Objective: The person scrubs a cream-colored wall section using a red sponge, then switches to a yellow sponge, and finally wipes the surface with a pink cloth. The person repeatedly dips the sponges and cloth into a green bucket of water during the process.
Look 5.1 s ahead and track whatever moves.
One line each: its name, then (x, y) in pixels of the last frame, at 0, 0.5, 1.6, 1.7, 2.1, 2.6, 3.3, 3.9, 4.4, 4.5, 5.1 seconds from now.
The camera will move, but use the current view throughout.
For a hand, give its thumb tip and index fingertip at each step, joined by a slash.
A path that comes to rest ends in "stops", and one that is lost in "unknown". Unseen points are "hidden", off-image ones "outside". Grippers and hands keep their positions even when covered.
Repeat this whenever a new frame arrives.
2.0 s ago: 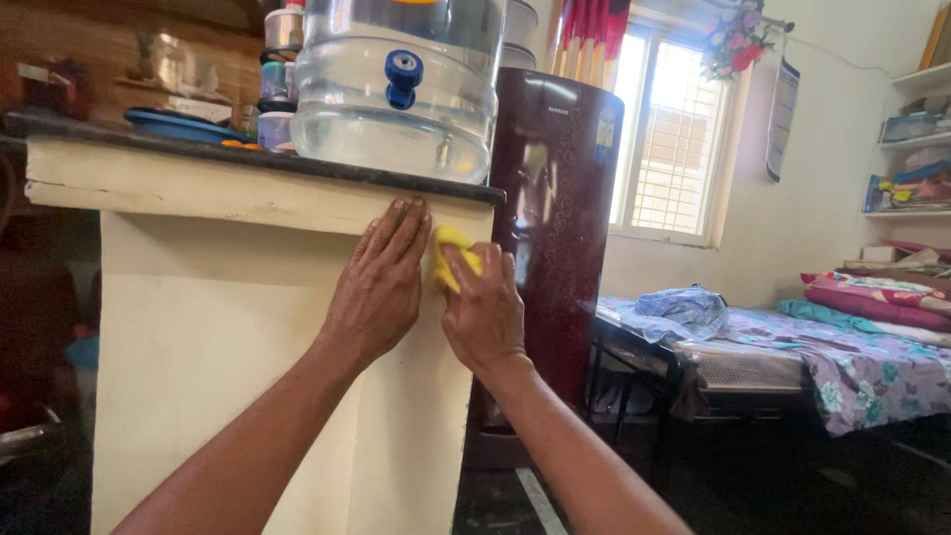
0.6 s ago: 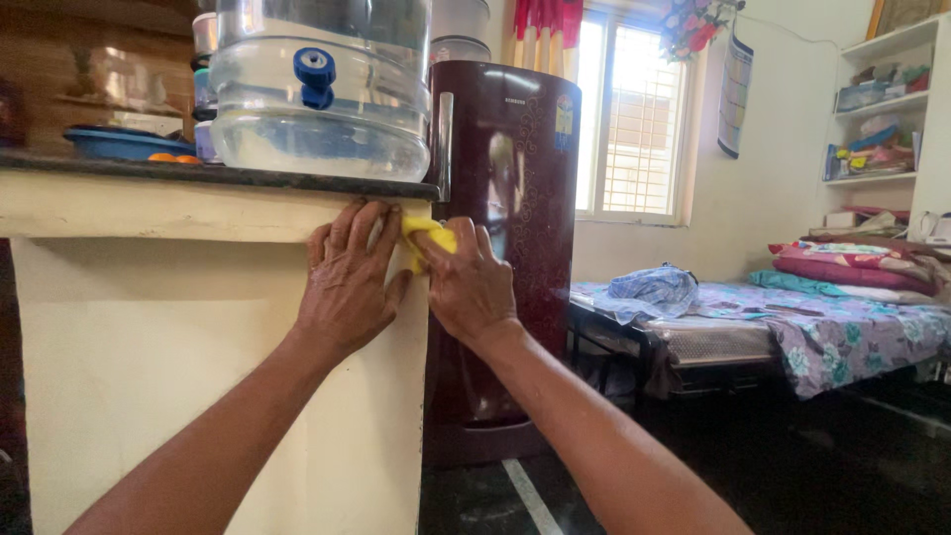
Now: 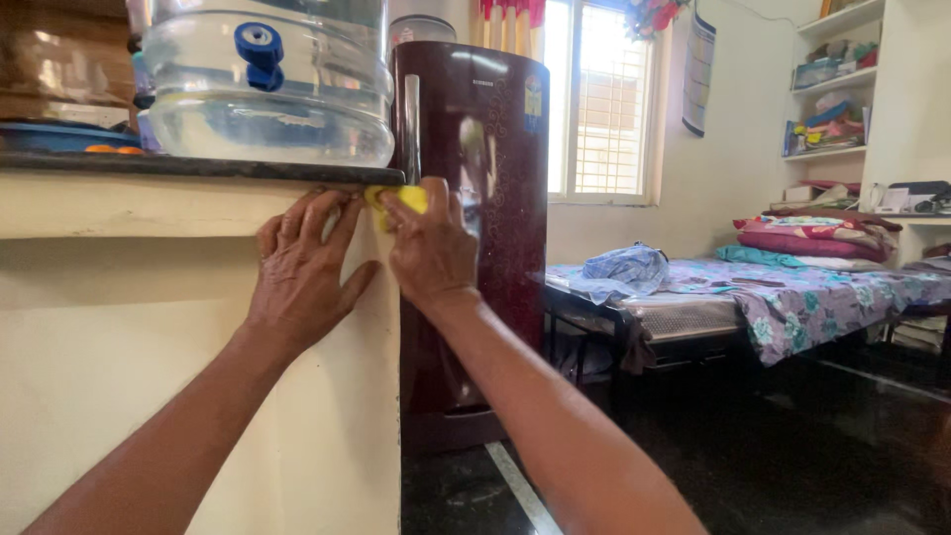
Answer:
yellow sponge: (395, 204) (387, 209) (425, 265) (421, 265) (396, 211) (336, 217) (368, 211) (324, 358) (368, 409) (358, 372) (373, 329)
left hand: (377, 270)/(358, 197) (366, 279)/(352, 207) (388, 262)/(374, 197) (410, 264)/(389, 203) (370, 249)/(366, 198) (285, 264)/(291, 214) (314, 258)/(308, 214) (255, 356)/(251, 312) (318, 381)/(284, 330) (330, 383)/(290, 330) (346, 387)/(306, 337)
right hand: (399, 230)/(385, 203) (387, 244)/(377, 209) (421, 274)/(430, 254) (417, 273)/(426, 254) (388, 231)/(399, 191) (346, 251)/(325, 216) (360, 248)/(351, 210) (327, 400)/(304, 381) (371, 420)/(338, 407) (374, 392)/(340, 380) (383, 348)/(364, 322)

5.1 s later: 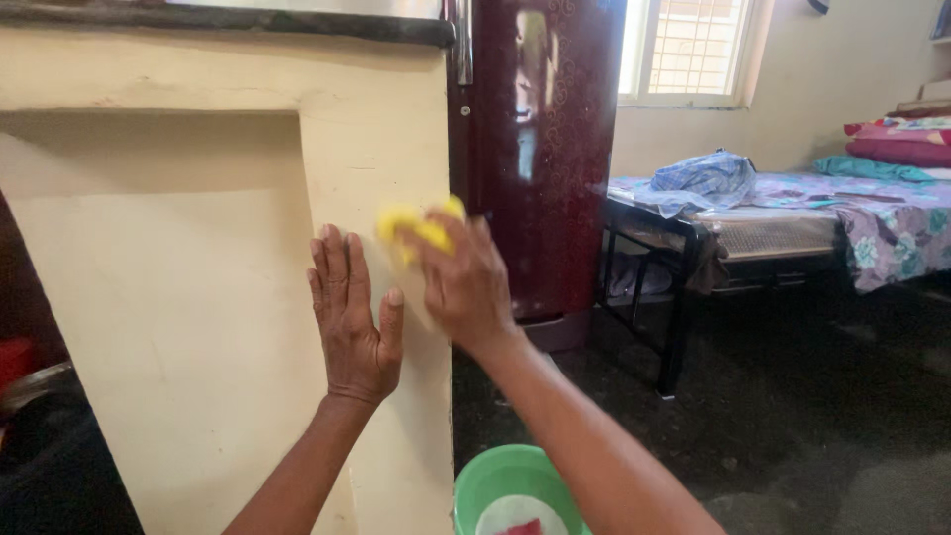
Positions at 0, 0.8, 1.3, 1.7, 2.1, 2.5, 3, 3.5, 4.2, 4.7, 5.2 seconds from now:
yellow sponge: (419, 230) (456, 319) (456, 277) (457, 330) (455, 342) (371, 280) (390, 326) (361, 287) (408, 439) (386, 390) (384, 352)
left hand: (390, 291)/(347, 236) (419, 306)/(398, 250) (417, 304)/(396, 249) (400, 306)/(397, 252) (403, 306)/(398, 255) (373, 305)/(354, 259) (418, 356)/(417, 321) (391, 329)/(380, 297) (428, 474)/(430, 431) (412, 439)/(408, 401) (422, 422)/(416, 389)
right hand: (430, 252)/(408, 222) (441, 334)/(437, 302) (437, 286)/(437, 263) (442, 348)/(438, 322) (442, 362)/(435, 325) (399, 308)/(380, 260) (453, 427)/(419, 417) (454, 451)/(424, 459) (494, 468)/(460, 483) (486, 470)/(435, 486) (481, 522)/outside

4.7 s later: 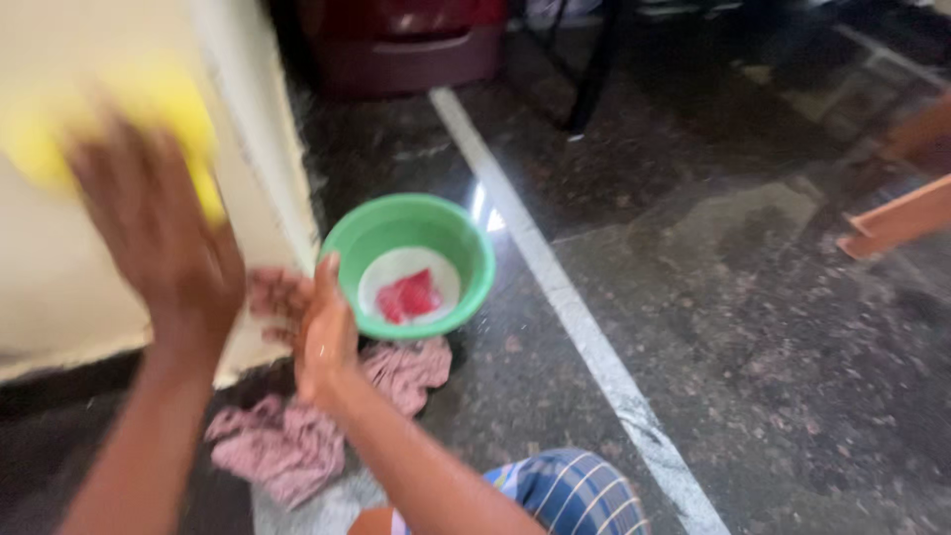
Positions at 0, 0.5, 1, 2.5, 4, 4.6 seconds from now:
yellow sponge: (111, 131) (54, 48) (283, 305) (173, 300) (97, 92) (268, 360)
left hand: (195, 212)/(162, 150) (196, 184)/(163, 128) (287, 331)/(302, 290) (251, 324)/(190, 289) (167, 179)/(139, 126) (306, 367)/(298, 336)
right hand: (329, 247)/(259, 270) (341, 302)/(298, 327) (359, 302)/(322, 325) (302, 320)/(255, 356) (346, 307)/(306, 338) (339, 315)/(316, 339)

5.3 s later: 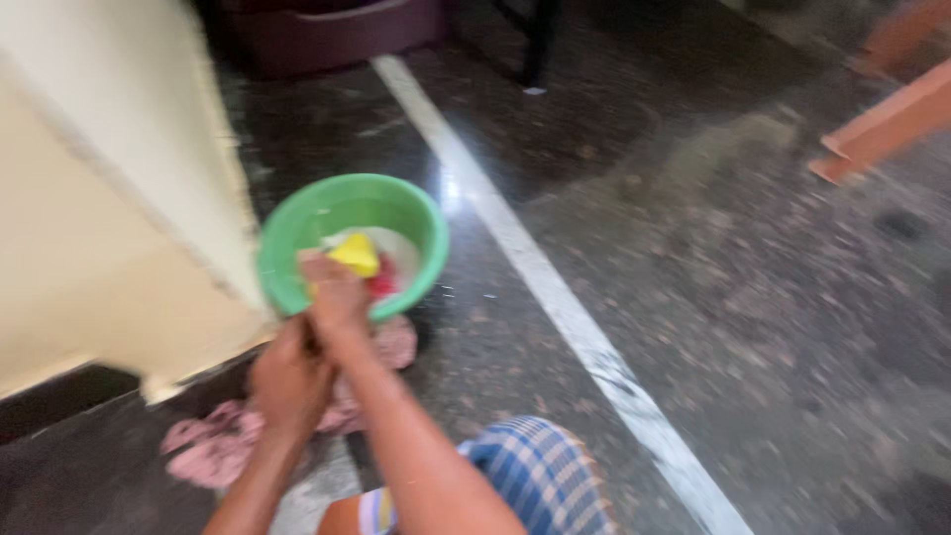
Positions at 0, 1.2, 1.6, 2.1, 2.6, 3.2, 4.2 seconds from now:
yellow sponge: (351, 257) (232, 267) stops
pink patterned cloth: (260, 424) outside hidden hidden hidden hidden outside
left hand: (331, 335)/(316, 312) outside unknown
right hand: (309, 257)/(303, 270) outside unknown

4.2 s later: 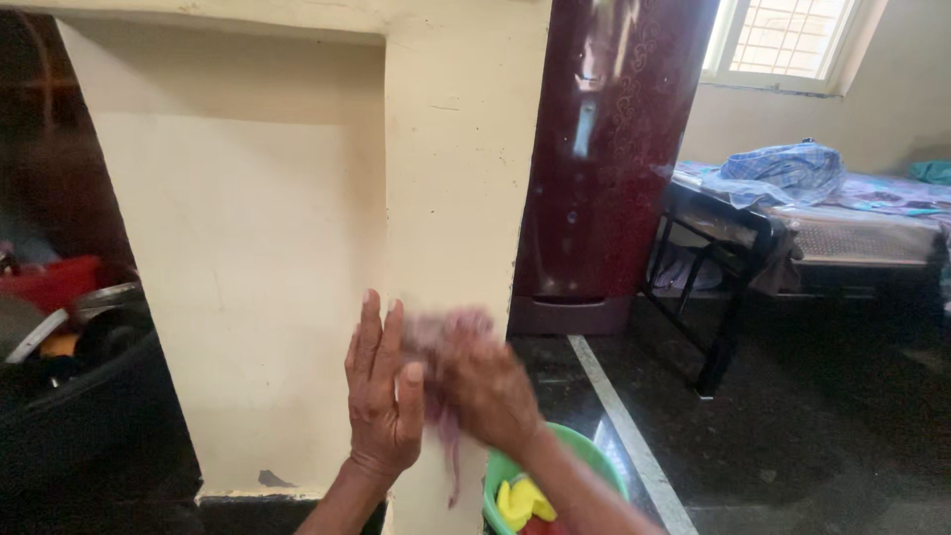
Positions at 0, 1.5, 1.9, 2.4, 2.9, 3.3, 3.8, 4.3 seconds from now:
pink patterned cloth: (446, 349) (449, 237) (434, 479) (458, 504) (499, 460) (470, 470) (484, 432) (475, 450)
left hand: (411, 362)/(390, 302) (395, 372)/(360, 329) (395, 502)/(381, 478) (440, 518)/(424, 502) (464, 487)/(462, 481) (446, 503)/(438, 489) (446, 496)/(440, 474) (443, 501)/(437, 481)
right hand: (440, 375)/(428, 337) (452, 290)/(433, 260) (428, 515)/(419, 494) outside/(451, 523) (487, 512)/(484, 495) (469, 508)/(468, 500) (483, 493)/(481, 492) (478, 510)/(476, 504)

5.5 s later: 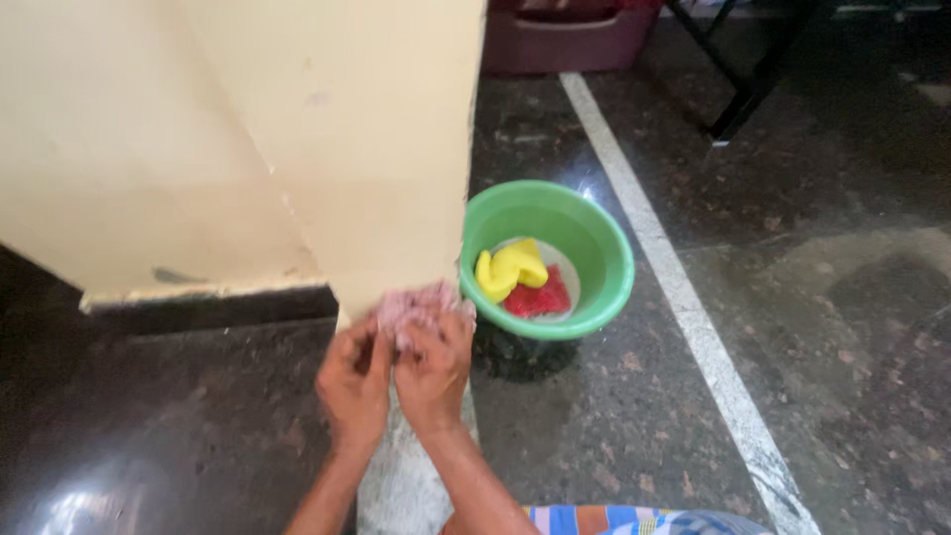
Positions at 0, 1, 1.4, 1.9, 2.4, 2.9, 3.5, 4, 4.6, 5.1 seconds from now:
pink patterned cloth: (421, 312) (420, 172) outside hidden outside hidden hidden hidden hidden outside
left hand: (387, 338)/(381, 323) (380, 225)/(370, 216) outside unknown
right hand: (411, 335)/(402, 316) (403, 218)/(412, 187) outside unknown

